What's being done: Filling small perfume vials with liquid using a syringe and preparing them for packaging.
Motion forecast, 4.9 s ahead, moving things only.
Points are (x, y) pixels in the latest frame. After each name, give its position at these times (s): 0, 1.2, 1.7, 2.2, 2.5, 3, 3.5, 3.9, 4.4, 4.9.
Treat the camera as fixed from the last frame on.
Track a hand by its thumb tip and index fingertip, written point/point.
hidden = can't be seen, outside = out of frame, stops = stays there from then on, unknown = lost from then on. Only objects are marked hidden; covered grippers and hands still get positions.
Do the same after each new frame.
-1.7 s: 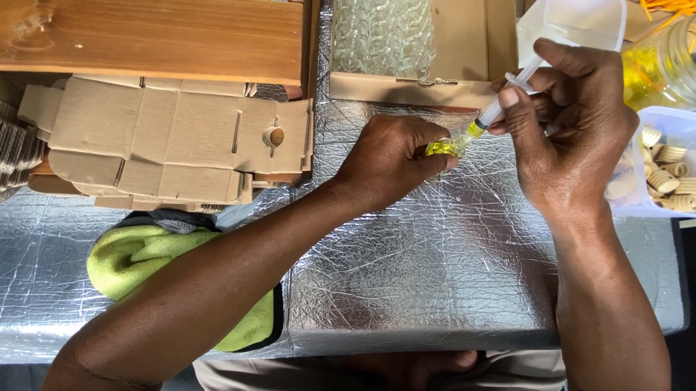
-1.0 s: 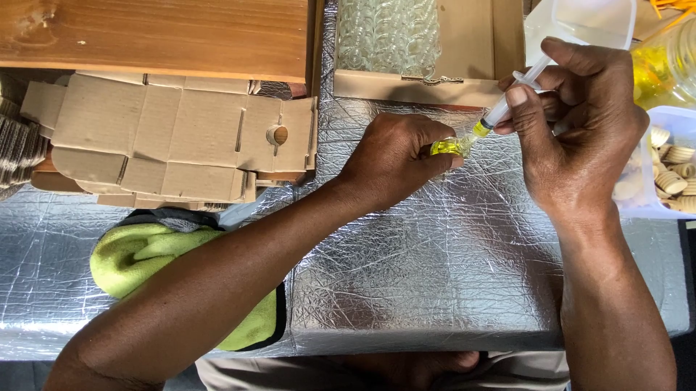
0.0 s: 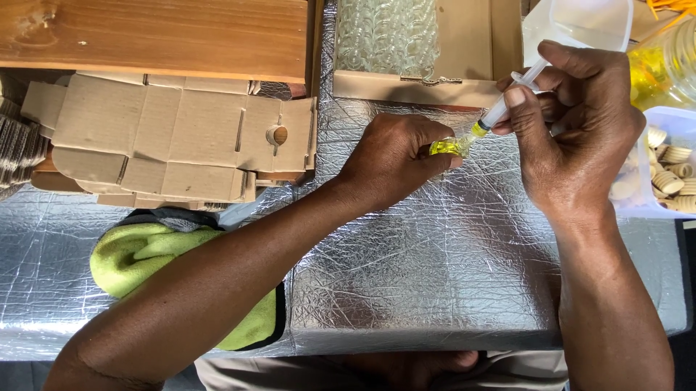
clear plastic syringe: (508, 99) (508, 100) (509, 101) (507, 101) (506, 102) (504, 103) (500, 106) (500, 107) (516, 109) (532, 95)
small glass perfume vial: (447, 147) (449, 147) (449, 147) (448, 146) (448, 145) (449, 146) (448, 145) (449, 145) (449, 144) (434, 125)
left hand: (463, 159)/(422, 165) (466, 161)/(424, 169) (467, 160)/(422, 166) (467, 160)/(421, 167) (466, 159)/(422, 167) (466, 160)/(419, 166) (465, 160)/(434, 172) (464, 158)/(468, 143) (463, 161)/(461, 138) (448, 133)/(450, 107)
right hand: (512, 87)/(546, 57) (517, 88)/(551, 60) (518, 88)/(552, 62) (516, 89)/(550, 62) (516, 89)/(550, 63) (516, 91)/(547, 66) (515, 89)/(542, 77) (517, 90)/(541, 73) (524, 97)/(542, 71) (551, 89)/(575, 63)

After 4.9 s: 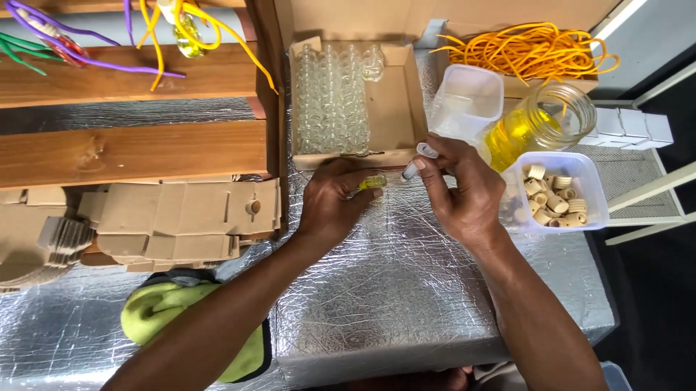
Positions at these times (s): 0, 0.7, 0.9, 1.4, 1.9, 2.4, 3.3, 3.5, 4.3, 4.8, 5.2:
clear plastic syringe: (415, 164) (413, 164) (421, 160) (677, 113) (582, 95) (566, 97) hidden hidden hidden (590, 104) (606, 103)
left hand: (379, 190)/(377, 171) (363, 196)/(363, 173) (374, 191)/(358, 161) (409, 271)/(422, 253) (560, 105)/(557, 98) (557, 117)/(547, 114) (566, 103)/(550, 98) (556, 98)/(554, 103) (570, 125)/(552, 97) (582, 71)/(554, 88) (602, 103)/(574, 111)
right hand: (427, 159)/(434, 143) (422, 158)/(427, 143) (427, 155)/(435, 142) outside (602, 72)/(616, 67) (566, 103)/(577, 90) (576, 105)/(573, 98) (577, 104)/(575, 100) (589, 91)/(597, 90) (656, 74)/(641, 87) (648, 72)/(637, 88)

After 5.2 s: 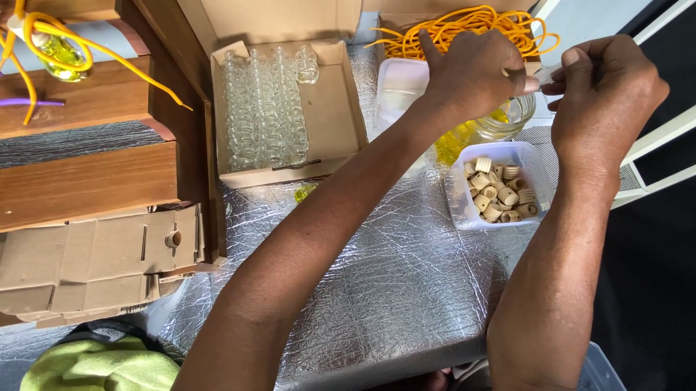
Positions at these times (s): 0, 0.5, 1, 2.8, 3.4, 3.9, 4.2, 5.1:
clear plastic syringe: (541, 87) hidden hidden (522, 106) (528, 67) (354, 137) (355, 146) (329, 162)
small glass perfume vial: (304, 192) (304, 192) (304, 192) (304, 192) (304, 192) (304, 196) (313, 204) (317, 204)
left hand: (536, 86)/(511, 97) (499, 109)/(496, 102) (489, 95)/(493, 88) unknown
right hand: (578, 50)/(568, 68) (524, 80)/(526, 83) (523, 80)/(522, 83) (539, 75)/(566, 48) (558, 38)/(565, 44) (359, 125)/(358, 102) (352, 144)/(368, 105) (326, 161)/(345, 130)

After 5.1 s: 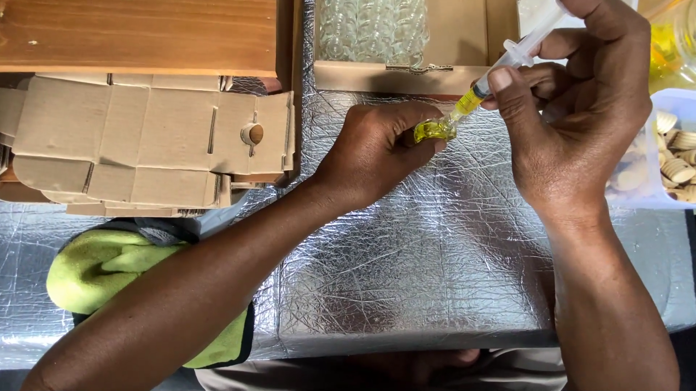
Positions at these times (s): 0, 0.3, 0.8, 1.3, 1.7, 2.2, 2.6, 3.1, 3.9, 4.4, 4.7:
right hand: (497, 61)/(569, 7) (498, 64)/(566, 11) (487, 70)/(557, 12) (492, 65)/(557, 19) (490, 67)/(555, 23) (489, 68)/(557, 24) (489, 68)/(555, 25) (489, 69)/(553, 24) stops

